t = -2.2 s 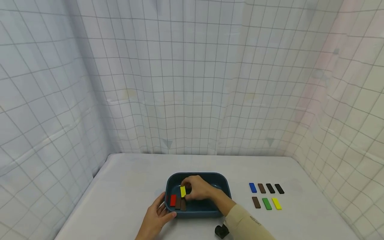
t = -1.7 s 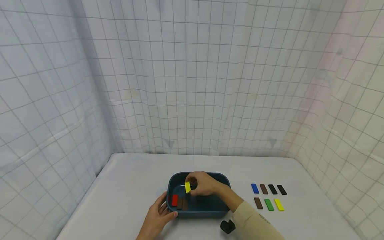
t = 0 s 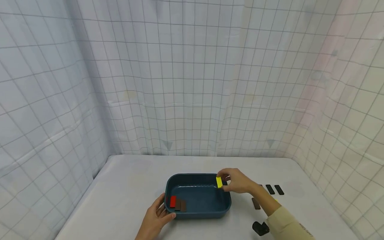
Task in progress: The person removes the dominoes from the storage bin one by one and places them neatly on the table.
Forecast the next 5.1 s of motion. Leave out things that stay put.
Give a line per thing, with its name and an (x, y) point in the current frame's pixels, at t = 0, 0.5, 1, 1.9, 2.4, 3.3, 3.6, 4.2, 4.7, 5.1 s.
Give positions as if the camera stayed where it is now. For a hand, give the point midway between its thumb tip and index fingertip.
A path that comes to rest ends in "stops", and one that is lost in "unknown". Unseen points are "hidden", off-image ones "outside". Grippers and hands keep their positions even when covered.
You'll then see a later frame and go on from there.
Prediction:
yellow domino: (219, 182) (235, 182) (255, 187) (283, 202) (287, 205) stops
right hand: (213, 182) (228, 182) (248, 187) (276, 202) (281, 205) (273, 196) (264, 192) (242, 184) (226, 181) (212, 182)

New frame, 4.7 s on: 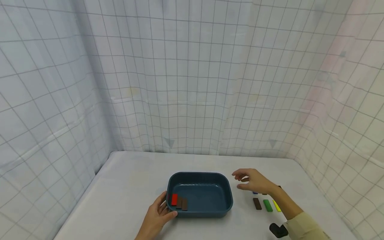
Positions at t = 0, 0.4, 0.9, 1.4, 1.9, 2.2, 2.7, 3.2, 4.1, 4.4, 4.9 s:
brown domino: (185, 204) (185, 204) (185, 204) (185, 204) (185, 202) (188, 202) (193, 194) (207, 191) (233, 194) (239, 197) (253, 208)
right hand: (227, 181) (214, 181) (193, 187) (179, 201) (179, 203) (181, 202) (186, 194) (199, 192) (226, 195) (231, 199) (245, 208)

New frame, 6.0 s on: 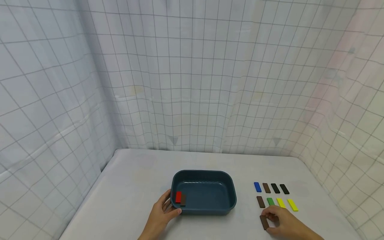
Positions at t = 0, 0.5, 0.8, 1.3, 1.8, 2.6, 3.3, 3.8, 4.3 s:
brown domino: (183, 199) (183, 199) (183, 199) (183, 199) (183, 199) (183, 199) (183, 199) (187, 198) (193, 193)
right hand: (258, 223) (259, 222) (254, 213) (243, 200) (220, 189) (186, 194) (177, 200) (180, 199) (187, 194)

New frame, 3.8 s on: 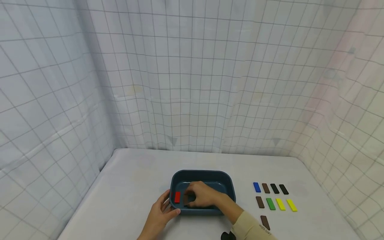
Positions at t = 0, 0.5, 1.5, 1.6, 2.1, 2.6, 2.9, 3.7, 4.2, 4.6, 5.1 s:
brown domino: (186, 199) (192, 194) (202, 192) (204, 192) (212, 193) (226, 191) (233, 193) (250, 198) (262, 205) (268, 211) (274, 218)
right hand: (179, 199) (186, 194) (196, 192) (197, 192) (206, 193) (220, 192) (226, 193) (243, 198) (255, 204) (261, 211) (267, 218)

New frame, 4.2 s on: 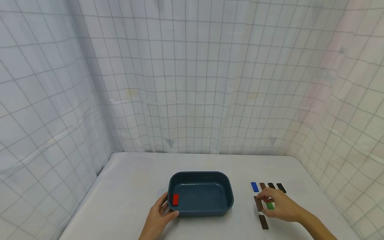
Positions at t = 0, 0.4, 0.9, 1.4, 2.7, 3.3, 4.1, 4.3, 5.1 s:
brown domino: (259, 205) (266, 210) (272, 217) (275, 222) stops
right hand: (253, 203) (259, 211) (265, 218) (268, 222) (257, 204) (235, 193) (207, 188) (197, 188) (170, 201)

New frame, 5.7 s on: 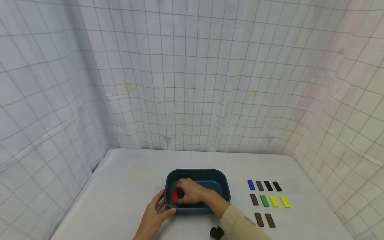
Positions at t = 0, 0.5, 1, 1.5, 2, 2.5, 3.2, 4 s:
red domino: (175, 197) (181, 191) (191, 190) (208, 192) (219, 192) (232, 192) (257, 202) (277, 215)
right hand: (168, 198) (175, 191) (184, 191) (201, 193) (211, 192) (225, 194) (250, 202) (268, 215)

